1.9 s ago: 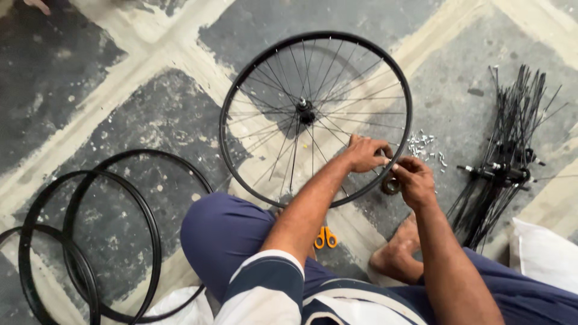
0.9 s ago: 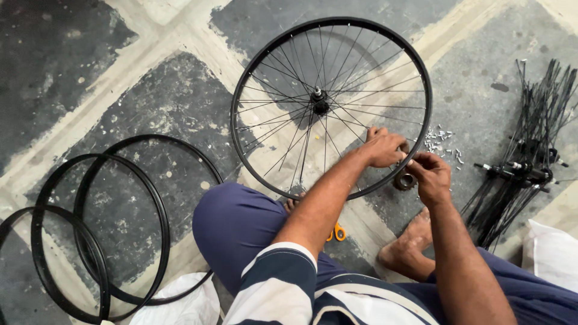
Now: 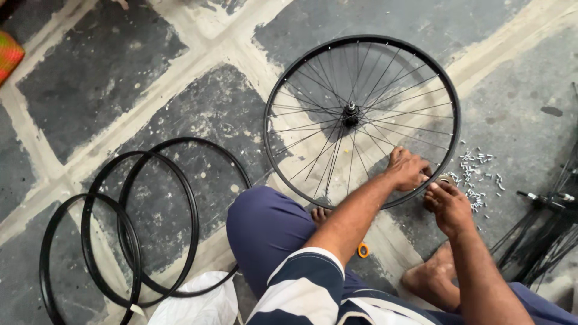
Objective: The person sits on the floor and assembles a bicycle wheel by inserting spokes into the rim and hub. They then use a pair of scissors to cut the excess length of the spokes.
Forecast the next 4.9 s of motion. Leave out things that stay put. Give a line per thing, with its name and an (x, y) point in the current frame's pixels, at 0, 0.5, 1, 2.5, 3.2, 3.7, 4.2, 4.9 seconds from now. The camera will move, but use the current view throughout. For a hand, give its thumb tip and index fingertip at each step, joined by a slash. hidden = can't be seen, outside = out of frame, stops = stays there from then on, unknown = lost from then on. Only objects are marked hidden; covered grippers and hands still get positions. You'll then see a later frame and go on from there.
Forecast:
black spoked bicycle wheel: (353, 116) (352, 117) (349, 113) (356, 114) (359, 120) (356, 122) (353, 127) (353, 128)
left hand: (424, 179)/(428, 175) (426, 174)/(425, 171) (428, 168)/(425, 166) (378, 158)/(379, 162) (404, 188)/(392, 184) (408, 183)/(398, 180) (414, 184)/(403, 183) (412, 183)/(401, 184)
right hand: (434, 187)/(434, 184) (420, 186)/(421, 187) (420, 183)/(422, 185) (416, 180)/(419, 183) (423, 186)/(425, 192) (437, 201)/(437, 198) (439, 199)/(438, 193) (420, 197)/(428, 194)

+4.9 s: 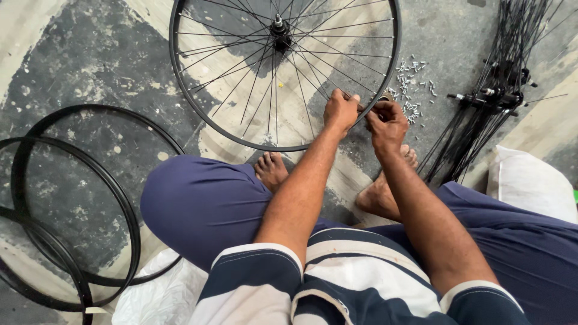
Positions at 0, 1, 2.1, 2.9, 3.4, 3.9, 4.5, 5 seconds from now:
black spoked bicycle wheel: (282, 37) (274, 37) (280, 39) (281, 38) (279, 44) (276, 42) (277, 44) (269, 43)
left hand: (358, 96)/(346, 98) (350, 95)/(342, 93) (355, 98)/(347, 100) (358, 100)/(345, 96) (361, 109)/(360, 107) (362, 109)/(361, 107) (362, 114)/(360, 108) (332, 25)/(329, 24)
right hand: (369, 111)/(376, 106) (379, 106)/(378, 106) (365, 116)/(366, 112) (366, 113)/(367, 109) (370, 118)/(370, 112) (365, 115)/(366, 109) stops

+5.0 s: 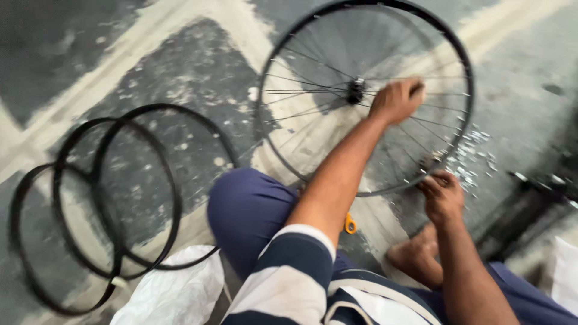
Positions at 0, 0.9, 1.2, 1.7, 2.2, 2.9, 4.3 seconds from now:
black spoked bicycle wheel: (359, 91) (369, 104) (369, 105) (361, 114) (360, 112) (359, 112) (356, 119)
left hand: (423, 90)/(419, 88) (286, 63)/(283, 53) (286, 64)/(283, 55) (295, 43)/(296, 35) (295, 39)/(296, 31) (341, 16)/(348, 5) (393, 15)/(395, 18)
right hand: (432, 178)/(439, 173) (443, 195)/(447, 188) (442, 194)/(446, 186) (433, 203)/(436, 195) (430, 201)/(434, 193) (431, 204)/(435, 195) (421, 209)/(424, 201)

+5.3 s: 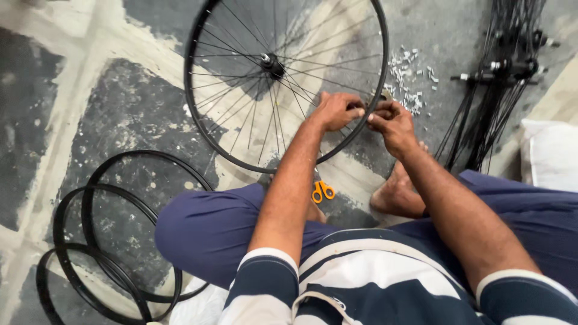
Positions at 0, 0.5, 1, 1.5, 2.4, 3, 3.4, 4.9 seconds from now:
black spoked bicycle wheel: (275, 68) (276, 88) (275, 87) (272, 85) (268, 82) (270, 74) (271, 70) (277, 73)
left hand: (362, 113)/(362, 109) (365, 134)/(361, 125) (363, 132)/(361, 129) (360, 131)/(362, 127) (357, 129)/(357, 123) (356, 118)/(356, 114) (355, 114)/(354, 110) (349, 118)/(338, 115)
right hand: (371, 117)/(376, 108) (369, 141)/(372, 128) (368, 141)/(372, 129) (365, 139)/(370, 125) (362, 135)/(365, 124) (362, 130)/(365, 116) (373, 118)/(368, 110) (378, 131)/(376, 127)

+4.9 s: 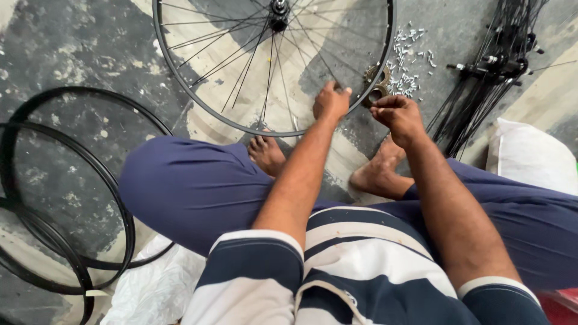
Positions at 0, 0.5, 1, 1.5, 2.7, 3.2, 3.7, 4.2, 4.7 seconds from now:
left hand: (350, 89)/(336, 84) (359, 85)/(343, 86) (356, 95)/(346, 91) (355, 91)/(346, 86) (356, 91)/(346, 85) (356, 90)/(343, 82) (356, 88)/(342, 79) (359, 88)/(341, 80) (360, 99)/(362, 95)
right hand: (379, 108)/(379, 102) (363, 126)/(364, 122) (362, 119)/(362, 114) (367, 103)/(376, 95) (361, 101)/(367, 98) (360, 101)/(361, 96) (357, 102)/(358, 96) (359, 101)/(361, 97) (363, 108)/(366, 101)

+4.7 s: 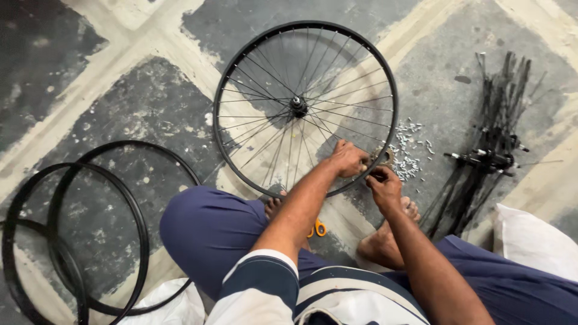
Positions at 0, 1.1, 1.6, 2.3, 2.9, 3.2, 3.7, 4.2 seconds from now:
black spoked bicycle wheel: (300, 107) (303, 111) (304, 109) (290, 104) stops
left hand: (364, 168)/(366, 165) (367, 166)/(368, 163) (367, 162)/(364, 160) (286, 115)/(285, 106) (281, 122)/(278, 122) (281, 127)/(279, 129) (294, 137)/(287, 135) (304, 163)/(304, 151)
right hand: (367, 175)/(370, 170) (363, 184)/(375, 168) (356, 188)/(377, 163) (356, 166)/(363, 159) (346, 165)/(355, 155) (344, 166)/(354, 157) (343, 168)/(356, 157) (329, 175)/(339, 172)

